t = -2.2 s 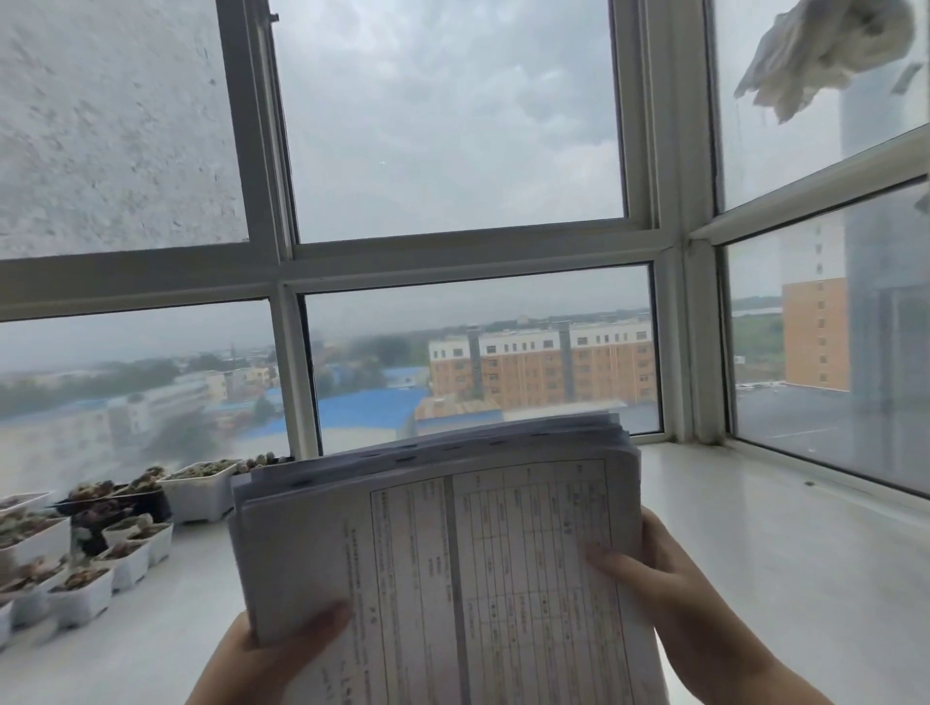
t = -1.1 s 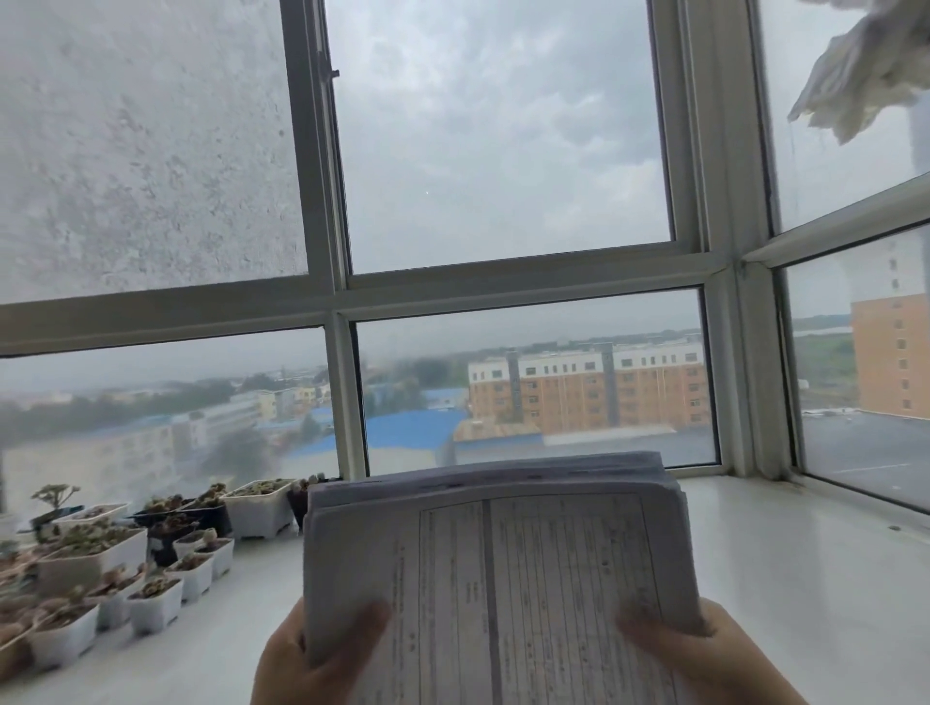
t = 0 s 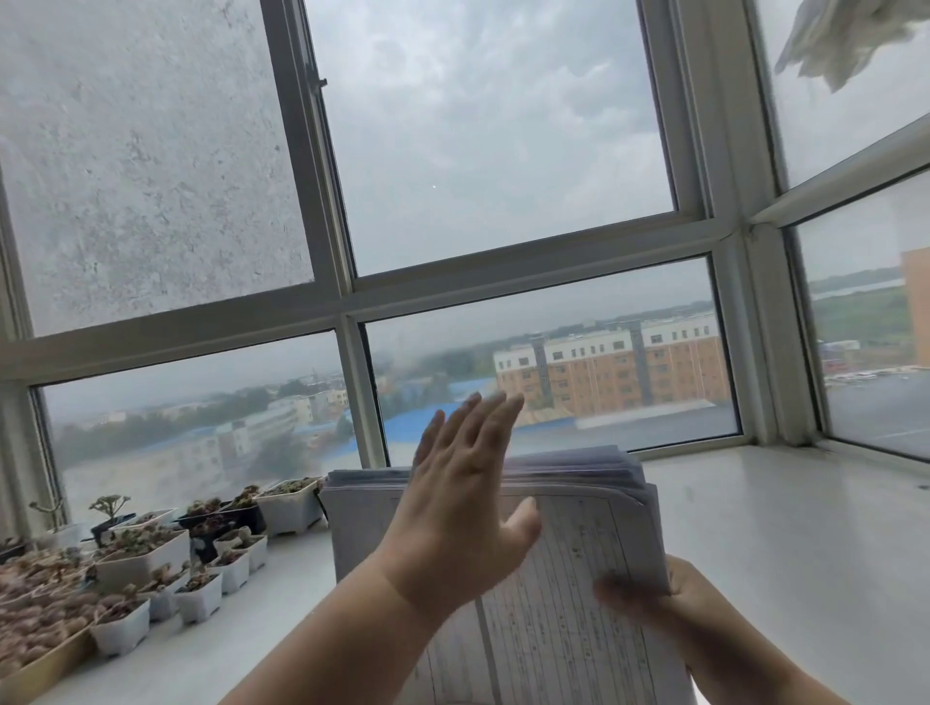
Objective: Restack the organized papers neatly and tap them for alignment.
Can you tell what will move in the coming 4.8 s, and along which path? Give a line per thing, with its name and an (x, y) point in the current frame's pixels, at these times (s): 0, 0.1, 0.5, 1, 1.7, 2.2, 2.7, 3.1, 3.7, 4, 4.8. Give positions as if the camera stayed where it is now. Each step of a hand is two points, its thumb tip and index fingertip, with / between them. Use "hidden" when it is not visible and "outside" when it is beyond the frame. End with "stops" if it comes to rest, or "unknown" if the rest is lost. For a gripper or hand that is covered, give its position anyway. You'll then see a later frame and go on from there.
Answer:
stack of printed paper forms: (516, 596) (516, 605) (514, 605) (508, 588) (513, 575) (505, 593) (504, 582) (517, 593) (509, 605) stops
left hand: (555, 502)/(535, 389) (574, 504)/(556, 390) (578, 518)/(570, 396) (383, 520)/(394, 421) (418, 547)/(396, 539) (402, 598)/(375, 576) (363, 563)/(363, 562) (393, 595)/(375, 573) (330, 485)/(345, 489) (330, 477)/(341, 491) (338, 482)/(329, 481)
right hand: (596, 601)/(578, 578) (598, 604)/(574, 576) (602, 600)/(578, 573) (606, 611)/(582, 589) (633, 607)/(595, 576) (601, 552)/(610, 533) (616, 558)/(603, 525) (612, 571)/(612, 540) (624, 580)/(605, 529) (609, 547)/(604, 525) (627, 563)/(596, 524)

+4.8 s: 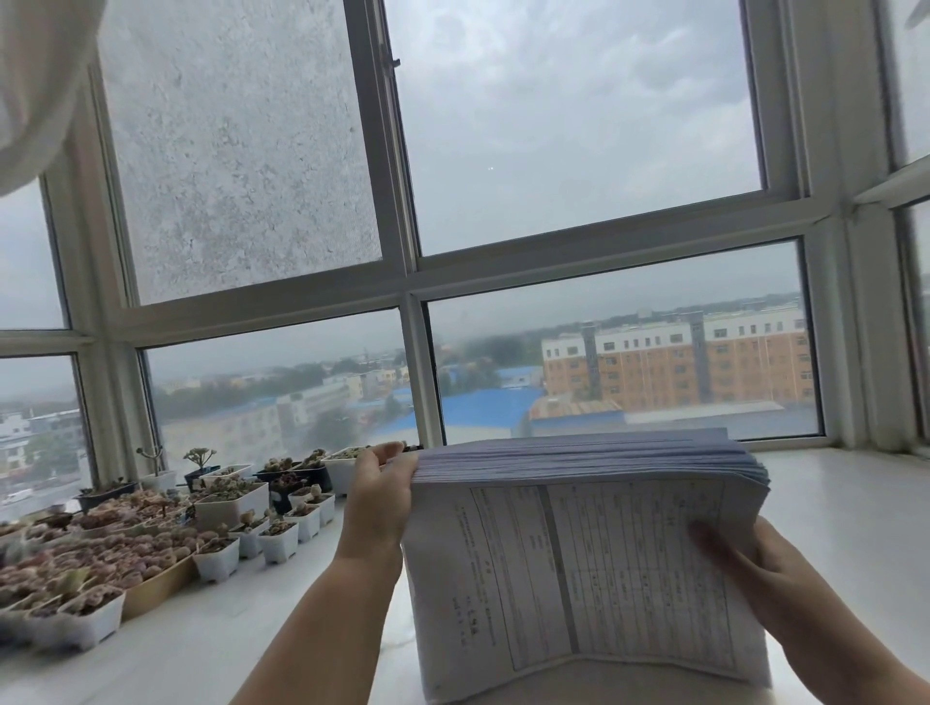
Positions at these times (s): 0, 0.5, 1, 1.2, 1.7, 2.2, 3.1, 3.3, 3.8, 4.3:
stack of printed paper forms: (584, 567) (575, 566) (589, 541) (575, 556) (581, 564) (580, 563) (577, 559) (582, 564) (525, 506) (690, 475)
left hand: (416, 444)/(407, 443) (444, 544)/(438, 539) (459, 530)/(450, 519) (453, 535)/(431, 518) (440, 546)/(440, 544) (451, 561)/(438, 557) (483, 628)/(463, 566) (474, 624)/(476, 555) (471, 580)/(477, 542) (532, 505)/(544, 484)
right hand: (713, 539)/(671, 504) (700, 535)/(672, 510) (691, 518)/(690, 518) (693, 537)/(680, 516) (704, 550)/(687, 521) (711, 559)/(690, 519) (691, 554)/(693, 524) (701, 558)/(698, 522) (796, 478)/(672, 527) (753, 506)/(747, 471)

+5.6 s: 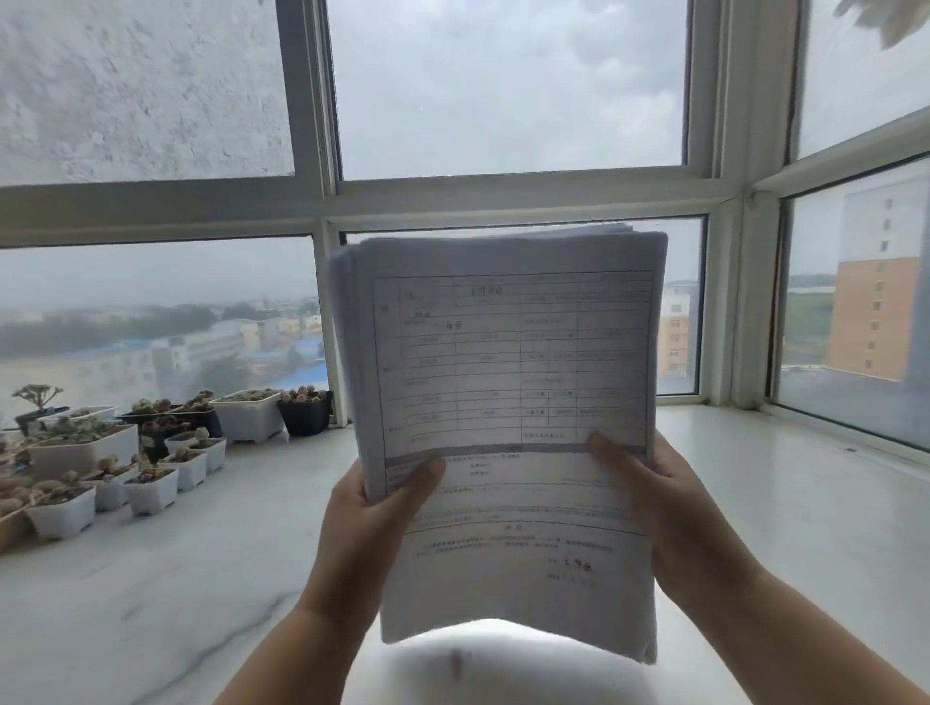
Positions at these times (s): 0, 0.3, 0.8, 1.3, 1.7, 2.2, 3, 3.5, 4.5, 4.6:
stack of printed paper forms: (511, 436) (513, 447) (500, 434) (501, 445) (502, 456) (498, 456) (493, 457) (482, 440) (472, 465) (485, 459)
left hand: (442, 469)/(441, 448) (439, 468)/(435, 454) (427, 441)/(420, 440) (365, 281)/(378, 303) (364, 247)/(353, 250) (351, 242)/(355, 236) (387, 469)/(380, 452) (429, 387)/(298, 269) (341, 441)/(339, 422) (366, 456)/(349, 433)
right hand: (579, 446)/(566, 415) (587, 444)/(569, 422) (568, 449)/(559, 425) (542, 481)/(547, 447) (548, 472)/(544, 464) (568, 493)/(532, 465) (555, 496)/(536, 465) (552, 465)/(539, 447) (609, 462)/(579, 438) (613, 455)/(585, 435)

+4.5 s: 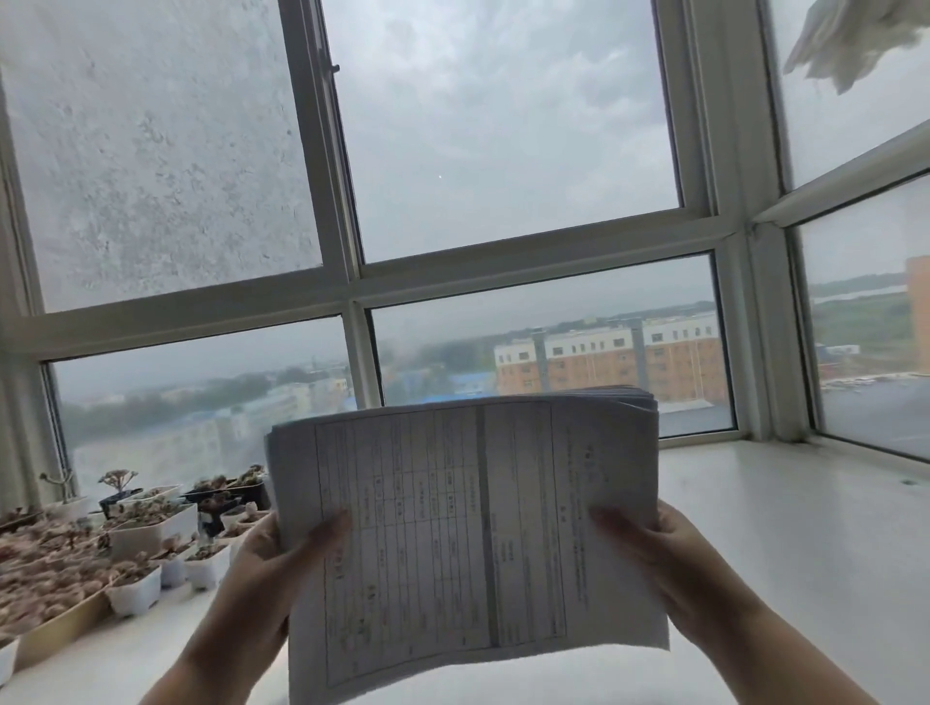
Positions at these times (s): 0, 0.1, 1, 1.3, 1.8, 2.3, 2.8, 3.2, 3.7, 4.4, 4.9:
stack of printed paper forms: (468, 535) (479, 528) (504, 568) (500, 570) (503, 574) (490, 576) (492, 575) (491, 533) (491, 557) (559, 662) (560, 619)
left hand: (348, 521)/(350, 502) (368, 535)/(361, 510) (381, 479)/(308, 384) (427, 493)/(412, 400) (506, 486)/(491, 376) (371, 585)/(381, 545) (367, 602)/(375, 545) (359, 555)/(368, 530) (365, 551)/(370, 534) (514, 548)/(515, 537) outside
right hand: (592, 525)/(573, 499) (596, 518)/(579, 496) (595, 592)/(562, 544) (599, 576)/(563, 541) (595, 558)/(560, 539) (603, 574)/(559, 538) (606, 573)/(562, 533) (581, 526)/(572, 506) (585, 547)/(565, 528) outside outside

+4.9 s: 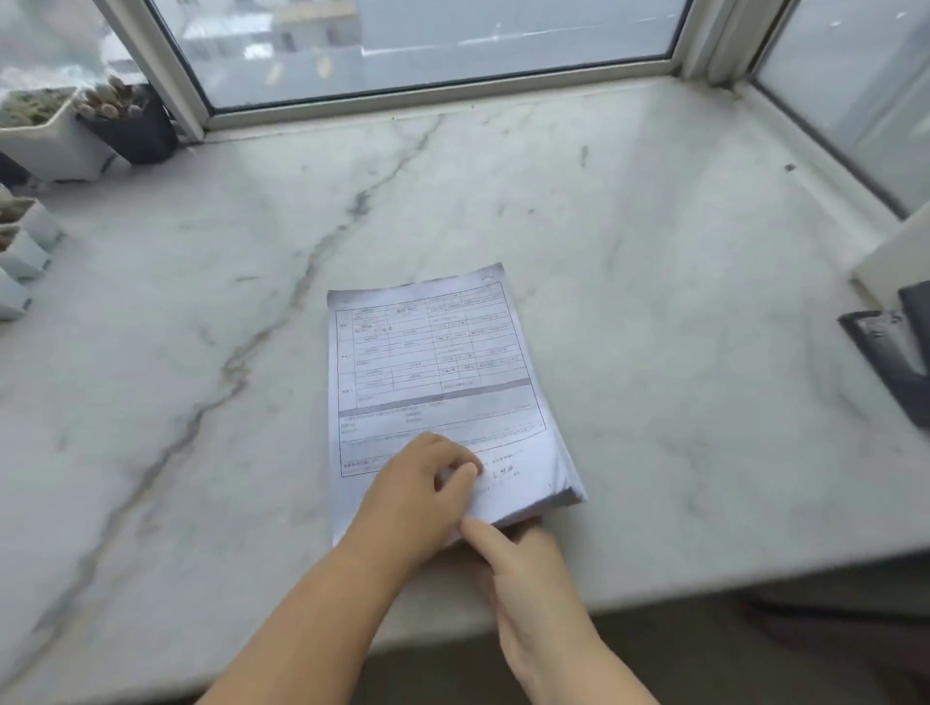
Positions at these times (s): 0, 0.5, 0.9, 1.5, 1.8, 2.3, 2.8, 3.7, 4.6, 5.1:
left hand: (475, 465)/(488, 477) (525, 542)/(515, 472) (492, 476)/(502, 499) (523, 514)/(506, 441) (501, 492)/(492, 439) (486, 498)/(490, 442) (500, 520)/(488, 439) (487, 499)/(481, 440) (460, 495)/(460, 428) (473, 504)/(484, 459)
right hand: (449, 515)/(461, 481) (592, 460)/(563, 465) (575, 473)/(557, 459) (543, 482)/(574, 452) (557, 493)/(569, 460) (563, 500)/(569, 467) (543, 480)/(576, 462) (556, 492)/(576, 467) (539, 467)/(546, 439) (521, 450)/(501, 437)

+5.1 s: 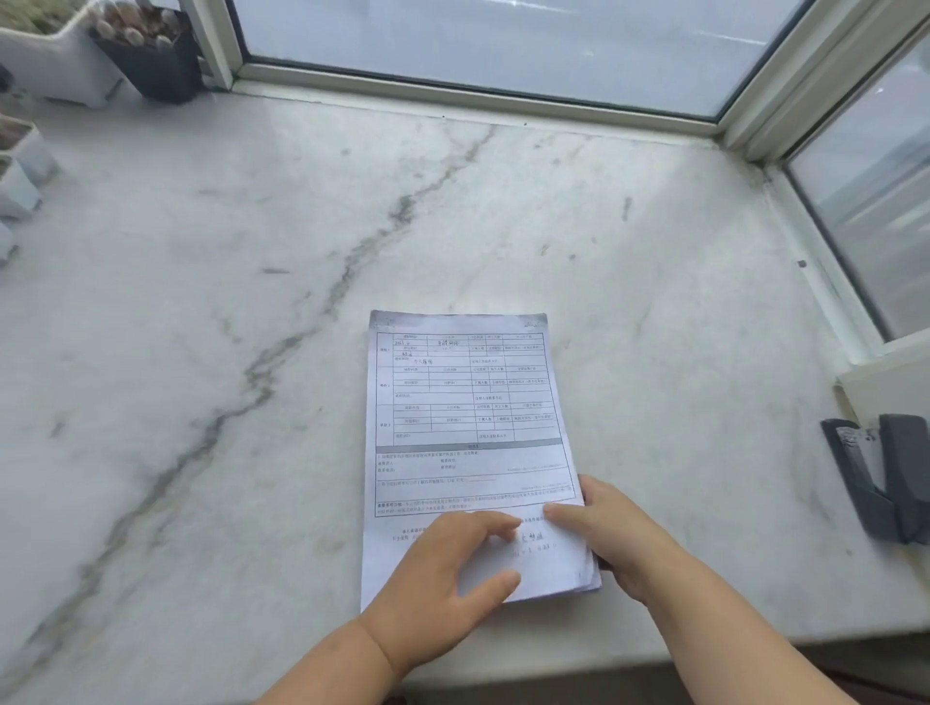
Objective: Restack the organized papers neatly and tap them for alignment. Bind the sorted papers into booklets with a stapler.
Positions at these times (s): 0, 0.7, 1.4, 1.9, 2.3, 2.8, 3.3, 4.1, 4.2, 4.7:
stack of printed paper forms: (468, 448) (691, 361) (772, 374) (756, 379) (674, 420) (729, 404) (780, 445) (657, 415) (644, 421) (590, 467)
dark gray stapler: (883, 477) (883, 477) (883, 477) (883, 477) (883, 477) (883, 477) (888, 473) (895, 468) (884, 468) (755, 436)
left hand: (517, 576)/(525, 527) (606, 390)/(604, 369) (719, 418)/(728, 385) (676, 395)/(655, 376) (662, 474)/(641, 464) (695, 422)/(653, 399) (728, 410)/(682, 397) (642, 454)/(574, 406) (625, 465)/(561, 413) (555, 498)/(517, 454)
right hand: (548, 512)/(528, 494) (754, 413)/(706, 380) (787, 432)/(805, 399) (766, 431)/(751, 412) (662, 474)/(644, 468) (835, 411)/(782, 397) (843, 488)/(842, 511) (902, 469)/outside (880, 483)/(915, 461) (794, 461)/(759, 413)

